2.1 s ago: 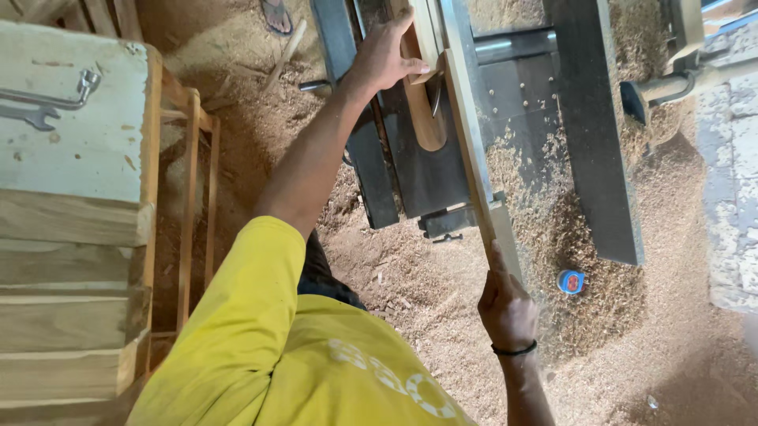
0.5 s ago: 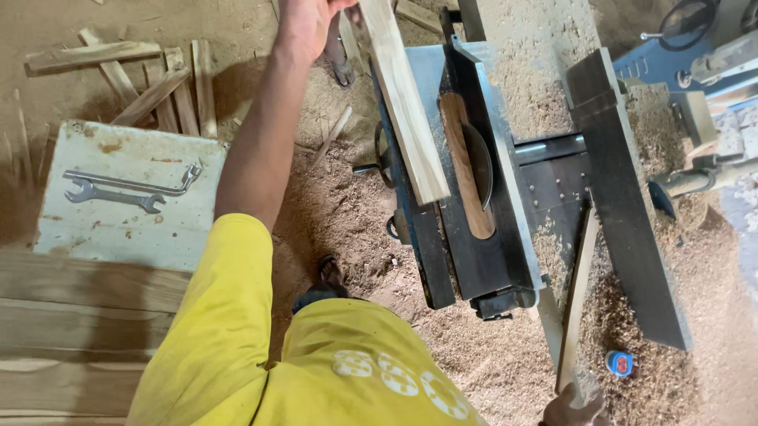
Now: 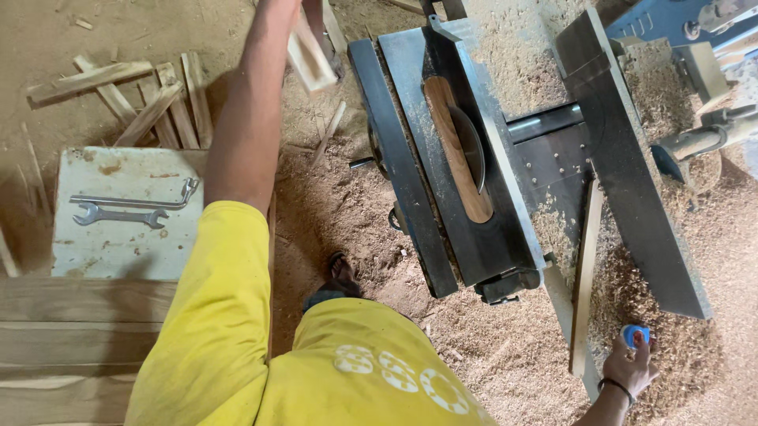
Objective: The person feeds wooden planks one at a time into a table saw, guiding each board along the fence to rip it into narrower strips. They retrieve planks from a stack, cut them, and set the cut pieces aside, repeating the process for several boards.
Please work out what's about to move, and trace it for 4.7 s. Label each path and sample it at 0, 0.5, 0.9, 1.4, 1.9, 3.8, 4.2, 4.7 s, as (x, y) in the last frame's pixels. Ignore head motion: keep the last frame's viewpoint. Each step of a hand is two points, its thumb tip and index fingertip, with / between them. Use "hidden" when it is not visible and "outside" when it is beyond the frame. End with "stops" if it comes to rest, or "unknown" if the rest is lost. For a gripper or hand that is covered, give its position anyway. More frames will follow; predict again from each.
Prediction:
narrow pale wooden plank: hidden hidden (290, 235) (170, 412) outside stops
blue tape measure: (636, 336) (633, 328) (570, 312) (472, 288) (241, 400) hidden hidden hidden
right hand: (617, 331)/(653, 335) (614, 316)/(650, 316) (615, 277)/(637, 265) (488, 275)/(461, 257) (263, 400)/(208, 377) unknown

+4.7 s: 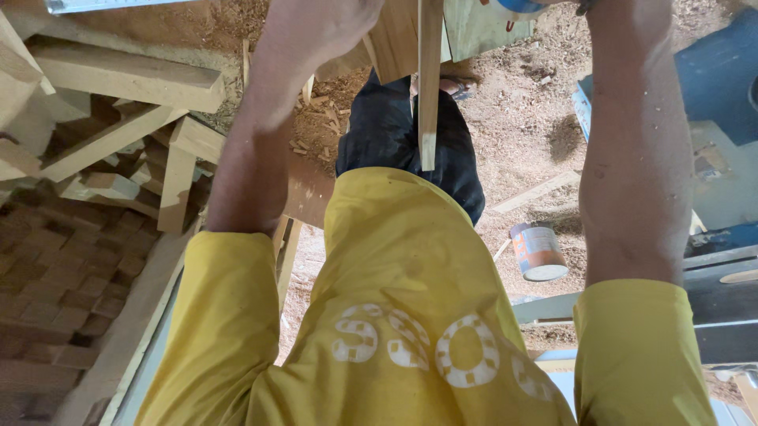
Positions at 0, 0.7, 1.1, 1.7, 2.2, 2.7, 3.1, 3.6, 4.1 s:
narrow pale wooden plank: (430, 65) (430, 65) outside (748, 71) hidden outside stops
thick narrow plank with a dark notch: hidden hidden outside outside outside outside outside (689, 352) (636, 340)

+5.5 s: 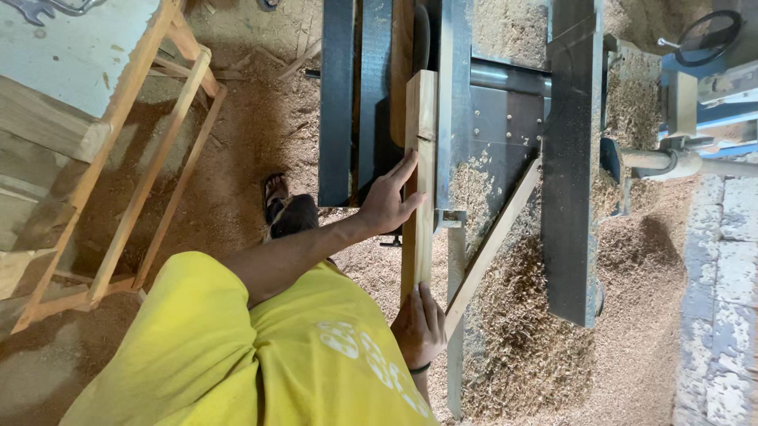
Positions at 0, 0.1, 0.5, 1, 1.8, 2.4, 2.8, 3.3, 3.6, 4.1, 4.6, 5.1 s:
long thin wooden push stick: (493, 246) (493, 246) (493, 246) (493, 246) (493, 246) (493, 246) (493, 246) (493, 246) (493, 246) (493, 246) (497, 241) (454, 270)
thick narrow plank with a dark notch: (418, 187) (419, 183) (418, 164) (419, 142) (418, 121) (419, 99) (418, 77) (418, 53) (417, 44) (417, 55) (421, 95) (420, 113)
left hand: (423, 194)/(410, 149) (423, 190)/(411, 145) (425, 170)/(413, 127) (426, 154)/(414, 115) (426, 211)/(415, 163) (425, 190)/(414, 142) (427, 170)/(415, 121) (431, 143)/(418, 96) (417, 182)/(423, 131) (426, 199)/(422, 146) (424, 198)/(420, 128) (429, 187)/(419, 120)
right hand: (413, 295)/(416, 286) (413, 291)/(416, 281) (415, 271)/(418, 261) (417, 250)/(420, 240) (416, 238)/(419, 229) (416, 218)/(421, 211) (416, 197)/(422, 190) (420, 170)/(420, 178) (419, 159)/(424, 167) (419, 146)/(430, 137) (451, 305)/(483, 281) (444, 386)/(456, 361)

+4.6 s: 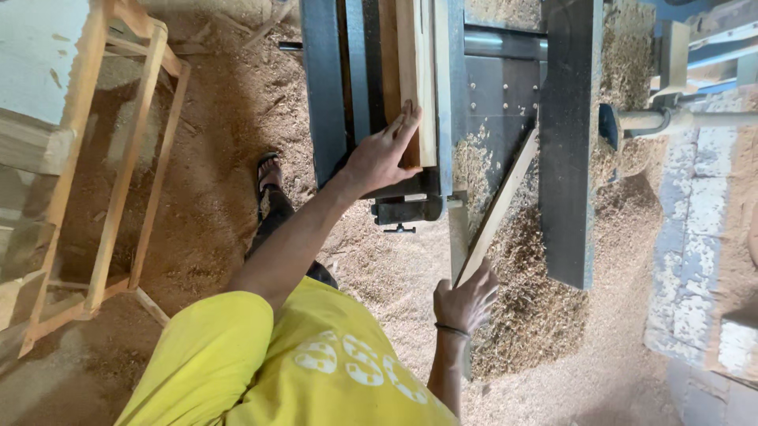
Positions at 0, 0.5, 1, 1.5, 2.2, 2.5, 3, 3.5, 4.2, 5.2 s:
long thin wooden push stick: (497, 213) (455, 245) (440, 253) (438, 231) (440, 216) (441, 201) (439, 174) (439, 78) (506, 216) (502, 239)
thick narrow plank with a dark notch: (417, 71) (417, 89) (419, 78) (415, 56) (415, 39) (416, 37) (414, 19) outside hidden hidden
left hand: (424, 177)/(416, 105) (427, 165)/(416, 98) (428, 160)/(415, 92) (426, 135)/(416, 84) (426, 104)/(425, 98) (429, 92)/(422, 96) (349, 95)/(345, 98) (210, 83)/(213, 85) (45, 217)/(48, 219) (68, 217)/(49, 168)
right hand: (457, 280)/(487, 255) (455, 355)/(465, 331) (438, 356)/(449, 335) (433, 335)/(446, 313) (440, 319)/(452, 294) (439, 309)/(452, 284) (439, 279)/(453, 251) (460, 166)/(467, 136) (488, 280)/(505, 274) (291, 243)/(296, 229)

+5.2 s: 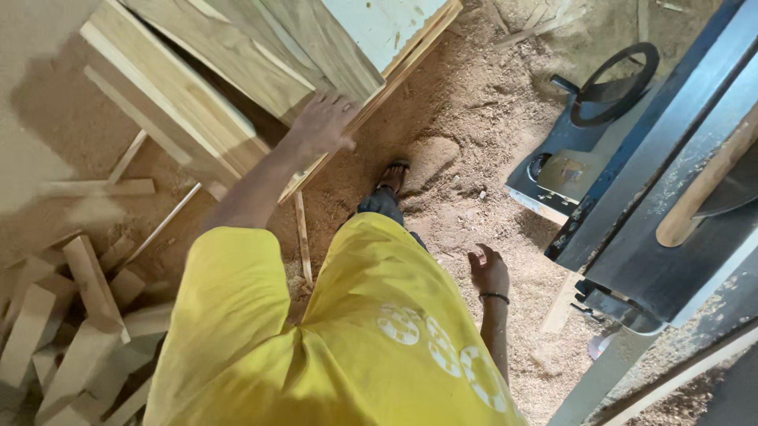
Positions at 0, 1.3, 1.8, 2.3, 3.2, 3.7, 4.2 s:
wide wood-grained plank: (221, 51) (404, 166) (541, 298) (563, 328) (587, 303) (603, 296) (635, 282)
left hand: (349, 148)/(359, 107) (361, 117)/(399, 111) (563, 255)/(562, 253) (578, 293)/(567, 253) (618, 269)/(619, 228) (633, 264)/(635, 220) (650, 245)/(655, 204)
right hand: (469, 253)/(477, 242) (445, 294)/(465, 271) (498, 424)/(514, 410) (520, 422)/(519, 412) (539, 401)/(535, 386) (554, 398)/(562, 393) (573, 373)/(576, 369)

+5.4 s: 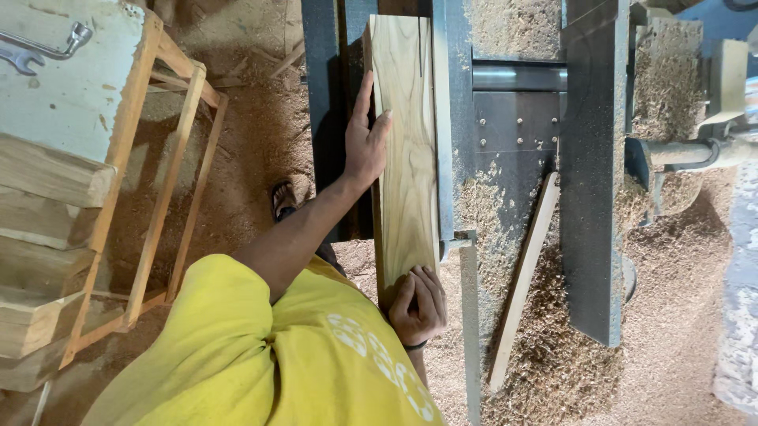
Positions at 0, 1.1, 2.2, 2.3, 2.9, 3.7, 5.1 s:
long thin wooden push stick: (523, 282) (523, 282) (523, 282) (523, 282) (523, 282) (531, 252) (461, 217)
wide wood-grained plank: (404, 160) (405, 105) (404, 58) (404, 54) (402, 70) (411, 99) (406, 51)
left hand: (389, 113)/(370, 73) (392, 52)/(371, 11) (392, 110)/(383, 46) (382, 201)/(388, 130) (397, 193)/(397, 145) (401, 169)/(395, 117) (409, 113)/(399, 48)
right hand: (414, 276)/(413, 272) (417, 227)/(412, 225) (419, 168)/(416, 169) (420, 163)/(416, 165) (415, 149)/(410, 155) (493, 375)/(492, 359) (450, 333)/(464, 313)

